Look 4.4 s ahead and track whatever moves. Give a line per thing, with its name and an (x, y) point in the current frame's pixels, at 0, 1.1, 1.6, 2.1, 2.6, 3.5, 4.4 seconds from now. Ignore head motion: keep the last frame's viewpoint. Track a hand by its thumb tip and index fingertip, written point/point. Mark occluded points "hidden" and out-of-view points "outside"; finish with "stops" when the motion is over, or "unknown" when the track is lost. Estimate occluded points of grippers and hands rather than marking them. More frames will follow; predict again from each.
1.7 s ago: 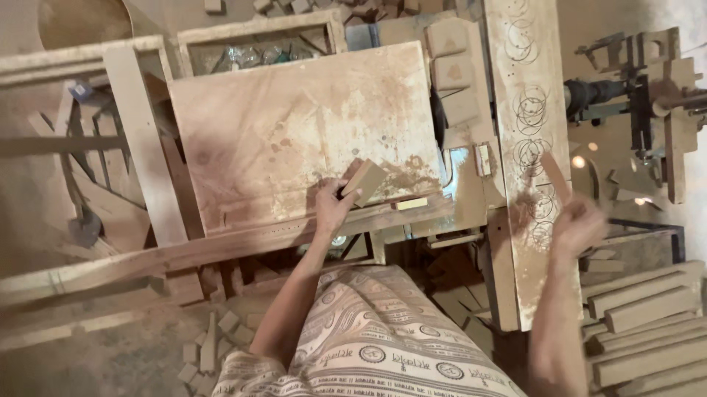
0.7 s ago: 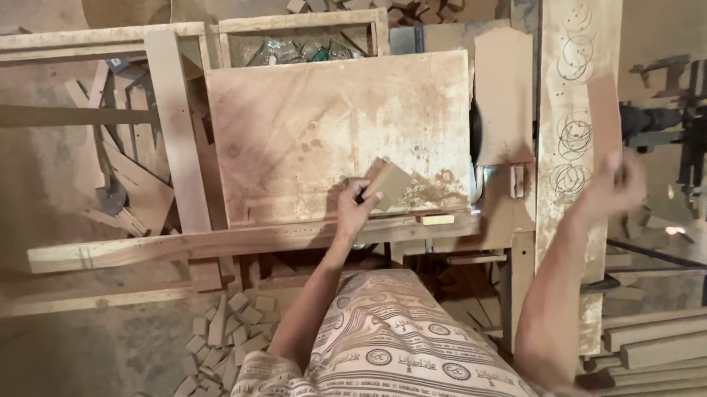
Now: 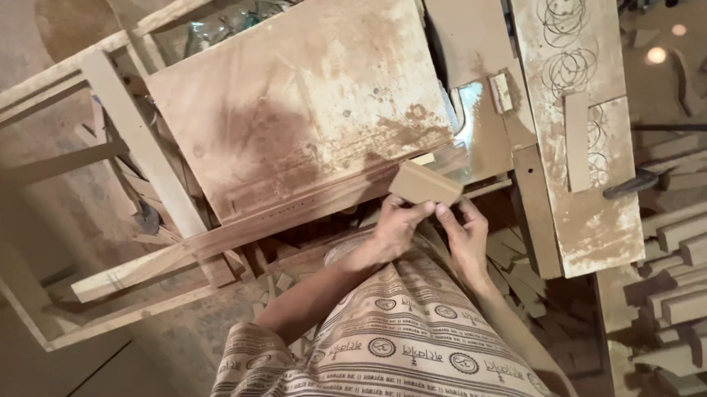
small wooden block: (425, 185) (447, 132) (445, 132) (447, 126) (446, 123) (438, 92) (419, 123)
thin flat wooden strip: (577, 141) (577, 141) (577, 141) (577, 141) (577, 141) (576, 129) (472, 57)
sliding saw table with wooden fence: (300, 108) (300, 108) (300, 108) (300, 108) (300, 96) (292, 65) (300, 90)
left hand: (429, 204)/(427, 187) (422, 145)/(431, 119) (442, 175)/(436, 132) (432, 188)/(441, 132) (428, 184)/(439, 128) (425, 153)/(431, 93) (414, 139)/(408, 111)
right hand: (440, 209)/(446, 191) (470, 132)/(472, 124) (469, 134)/(474, 125) (472, 133)/(475, 124) (472, 139)/(479, 122) (561, 169)/(581, 164) (504, 36)/(500, 38)

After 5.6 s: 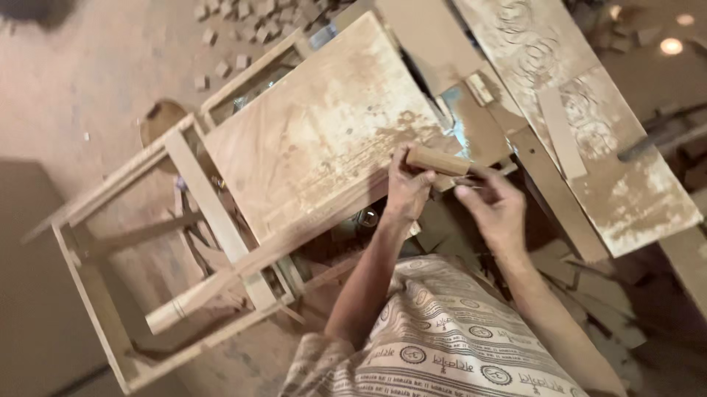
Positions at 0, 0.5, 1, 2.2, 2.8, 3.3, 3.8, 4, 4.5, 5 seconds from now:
small wooden block: (437, 162) (454, 200) (462, 213) (462, 219) (343, 102) hidden hidden hidden hidden hidden
left hand: (435, 174)/(421, 152) (461, 206)/(447, 192) (471, 232)/(451, 200) (464, 236)/(456, 194) (319, 73)/(344, 76) (397, 217)/(398, 211) (354, 276)/(359, 269) (344, 275)/(348, 275) (454, 244)/(455, 239) (505, 270)/(510, 263)
right hand: (465, 192)/(474, 170) (449, 222)/(468, 181) (465, 235)/(476, 183) (482, 219)/(475, 226) (444, 247)/(442, 247) unknown

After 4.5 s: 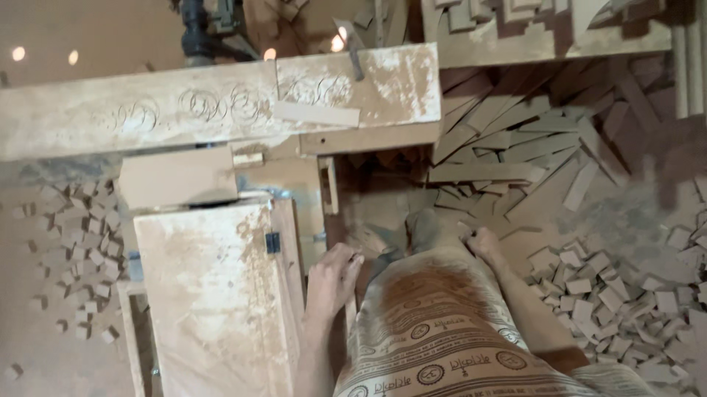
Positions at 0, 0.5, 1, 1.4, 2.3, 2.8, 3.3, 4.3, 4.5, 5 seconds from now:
long curved wooden offcut: hidden hidden hidden hidden (436, 188) (426, 204) (415, 212) (434, 257) (411, 271) (366, 289)
pair of wooden planks: hidden hidden outside outside outside (395, 58) (397, 72) (389, 103) stops
left hand: (359, 259)/(355, 255) (408, 216)/(405, 207) (446, 148)/(437, 148) (457, 125)/(453, 130) (449, 208)/(432, 202) (442, 248)/(426, 239) (429, 296)/(414, 288) (363, 380)/(355, 363) (356, 340)/(338, 322) (350, 328)/(335, 305)
right hand: (456, 233)/(464, 238) (477, 97)/(484, 97) outside outside outside (405, 131)/(430, 79) (427, 130)/(435, 111) (459, 229)/(433, 206) (435, 255)/(406, 234) (387, 273)/(362, 260)

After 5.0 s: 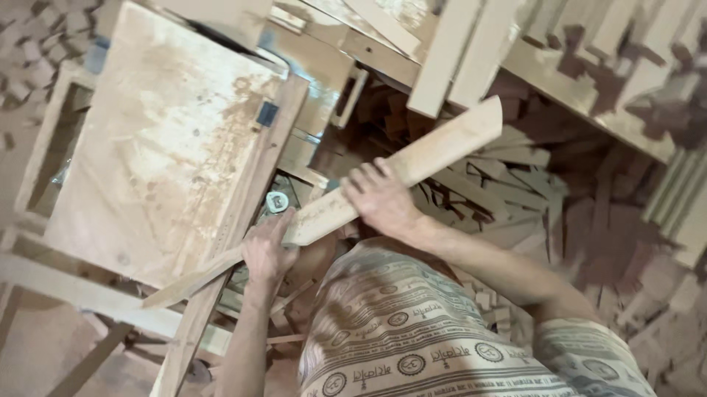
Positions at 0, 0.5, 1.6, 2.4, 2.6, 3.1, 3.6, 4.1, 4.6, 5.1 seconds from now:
sliding saw table with wooden fence: (166, 149) (166, 149) (166, 149) (166, 149) (166, 149) (165, 146) (167, 145) (161, 146) (115, 122) (163, 146)
long curved wooden offcut: (331, 210) (324, 208) (215, 265) (223, 222) (232, 205) (239, 187) (233, 181) (225, 179) (175, 176) (236, 171)
left hand: (293, 241)/(293, 211) (315, 224)/(290, 216) (172, 292)/(160, 293) (199, 237)/(196, 240) (212, 220)/(209, 223) (216, 204)/(210, 205) (220, 197)/(204, 192) (243, 176)/(214, 160) (191, 152)/(164, 131) (249, 148)/(231, 128)
right hand: (361, 205)/(348, 177) (333, 206)/(335, 179) (293, 136)/(289, 122) (296, 104)/(302, 90) (322, 127)/(328, 125) (301, 152)/(314, 165) (292, 149)/(308, 167) (283, 146)/(296, 164) (233, 115)/(248, 137) (289, 143)/(301, 160)

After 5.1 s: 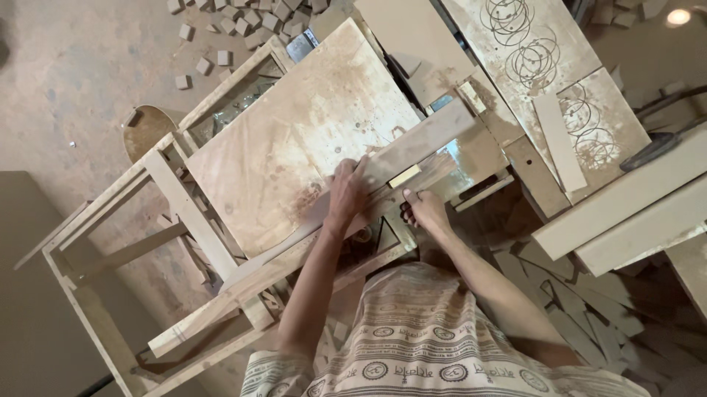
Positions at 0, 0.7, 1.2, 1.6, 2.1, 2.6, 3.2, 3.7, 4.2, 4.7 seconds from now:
sliding saw table with wooden fence: (306, 135) (265, 82) (300, 135) (300, 137) (258, 82) (304, 140) (300, 137) (268, 95) (300, 145) (302, 152)
long curved wooden offcut: (348, 190) (295, 144) (333, 195) (358, 177) (302, 134) (342, 194) (369, 167) (319, 140) (370, 181) (382, 173)
left hand: (370, 177)/(366, 153) (337, 113)/(332, 83) (351, 188)/(344, 165) (375, 172)/(369, 145) (334, 108)/(331, 85) (360, 187)/(349, 163) (387, 161)/(375, 141) (347, 116)/(342, 102) (384, 177)/(384, 161) (400, 168)/(400, 153)
right hand: (405, 190)/(405, 209) (362, 121)/(368, 141) (408, 184)/(410, 204) (406, 182)/(409, 201) (362, 117)/(367, 136) (411, 188)/(413, 207) (400, 180)/(405, 199) (369, 133)/(376, 149) (411, 188)/(418, 209) (410, 189)/(414, 209)

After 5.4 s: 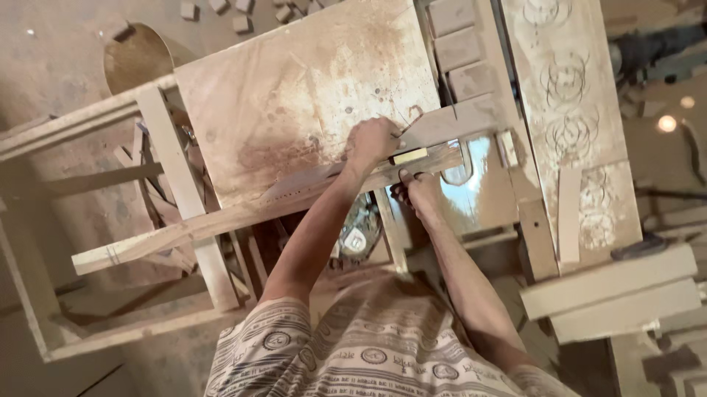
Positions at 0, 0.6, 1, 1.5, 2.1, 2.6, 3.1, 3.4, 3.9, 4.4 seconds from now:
thin flat wooden strip: (569, 214) (569, 214) (569, 214) (592, 185) (507, 10) (602, 196) (593, 195) (595, 200) stops
sliding saw table with wooden fence: (309, 99) (319, 130) (318, 144) stops
long curved wooden offcut: (378, 151) (375, 187) (376, 200) (373, 200) (371, 203) (372, 211) (398, 214) (410, 208) (422, 199) (420, 199)
left hand: (399, 139)/(402, 131) (398, 181)/(406, 172) (369, 208)/(371, 199) (366, 208)/(365, 200) (354, 215)/(349, 200) (348, 225)/(348, 210) (369, 224)/(370, 213) (380, 220)/(386, 209) (388, 210)/(390, 202) (388, 213)/(390, 203)
right hand: (402, 167)/(399, 181) (416, 201)/(414, 220) (501, 227)/(502, 229) (586, 203)/(597, 208) (540, 17)/(540, 21) (604, 221)/(608, 215) (555, 228)/(574, 220) (530, 229)/(547, 220) (457, 240)/(456, 242) (450, 234)/(446, 238)

